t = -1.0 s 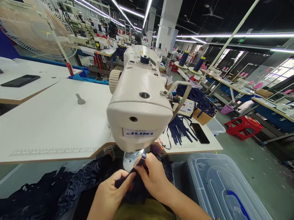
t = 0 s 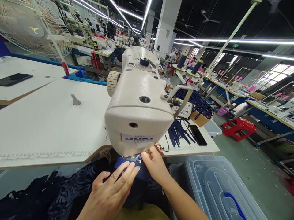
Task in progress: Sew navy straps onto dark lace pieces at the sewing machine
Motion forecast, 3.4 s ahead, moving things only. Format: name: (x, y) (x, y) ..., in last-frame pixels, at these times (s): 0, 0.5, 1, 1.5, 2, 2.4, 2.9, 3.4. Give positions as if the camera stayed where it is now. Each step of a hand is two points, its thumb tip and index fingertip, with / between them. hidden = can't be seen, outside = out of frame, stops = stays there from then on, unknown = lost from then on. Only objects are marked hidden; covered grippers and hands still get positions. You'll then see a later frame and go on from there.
dark navy lace garment: (140, 183) (143, 182) (140, 191) (140, 194) (137, 198) (138, 191) (142, 183) (146, 181)
navy strap with metal slider: (138, 159) (137, 158) (146, 161) (153, 173) (149, 172) (142, 160) (137, 158) (138, 160)
left hand: (126, 182)/(138, 171) (131, 177)/(138, 164) (135, 177)/(134, 163) (134, 180)/(137, 172) (136, 184)/(134, 183) (123, 189)/(134, 177) (125, 179)/(138, 168) (135, 173)/(140, 164)
right hand: (142, 153)/(142, 155) (141, 147)/(142, 151) (142, 166)/(141, 170) (143, 175)/(139, 181) (140, 179)/(137, 179) (137, 166)/(136, 164) (142, 151)/(141, 151) (138, 145)/(134, 146)

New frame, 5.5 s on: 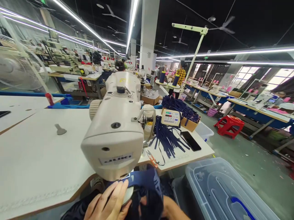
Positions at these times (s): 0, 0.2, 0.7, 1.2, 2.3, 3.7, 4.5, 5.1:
dark navy lace garment: hidden (157, 202) (146, 207) (144, 213) (131, 208) (134, 204) stops

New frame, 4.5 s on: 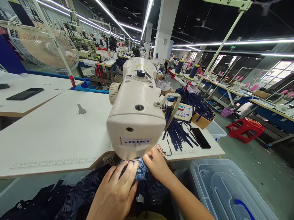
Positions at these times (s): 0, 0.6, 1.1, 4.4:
left hand: (135, 181)/(139, 165) (135, 188)/(141, 169) (131, 181)/(137, 167) unknown
right hand: (144, 155)/(145, 156) (143, 158)/(144, 158) (144, 156)/(143, 155) (164, 126)/(163, 127)

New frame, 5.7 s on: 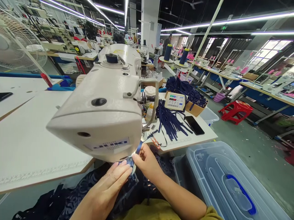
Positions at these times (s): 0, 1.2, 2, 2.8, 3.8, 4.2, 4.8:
dark navy lace garment: (131, 186) (139, 181) (136, 185) (139, 186) (116, 171) (112, 177) (128, 201)
navy strap with metal slider: (139, 147) hidden hidden hidden (122, 164) (124, 163) hidden
left hand: (119, 184)/(132, 172) (121, 178)/(133, 165) (128, 177)/(129, 165) (129, 176)/(131, 164) (128, 171)/(126, 168) (131, 170)/(131, 167) (126, 202)/(125, 206)
right hand: (134, 156)/(135, 154) (130, 147)/(127, 147) (128, 149)/(121, 148) (131, 147)/(126, 149) unknown

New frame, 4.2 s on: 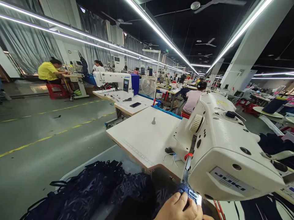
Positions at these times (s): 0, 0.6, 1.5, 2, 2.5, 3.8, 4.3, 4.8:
dark navy lace garment: (177, 194) outside outside outside outside outside outside outside
left hand: (195, 208)/(198, 205) outside (190, 209)/(202, 206) (191, 210)/(200, 203) (199, 215)/(201, 202) (186, 213)/(200, 207) (186, 208)/(201, 202) (184, 206)/(200, 202)

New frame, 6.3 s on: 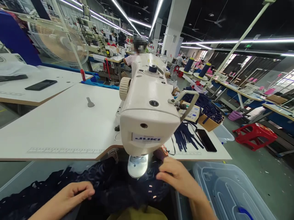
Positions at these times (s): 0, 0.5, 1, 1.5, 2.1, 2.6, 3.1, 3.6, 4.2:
dark navy lace garment: (145, 186) (166, 177) (153, 184) (136, 193) (139, 196) (141, 194) (144, 192) (140, 192) (139, 193)
navy strap with metal slider: (102, 192) (82, 179) (60, 165) (135, 175) (137, 174) (140, 177) (145, 176) (140, 190) (139, 185)
right hand: (158, 172)/(162, 177) (205, 146)/(204, 146) (183, 154)/(182, 155) (141, 177)/(138, 175) (143, 181)/(138, 171) (145, 178)/(137, 175) (149, 178)/(146, 168) (142, 194)/(142, 196) (143, 187)/(143, 195)

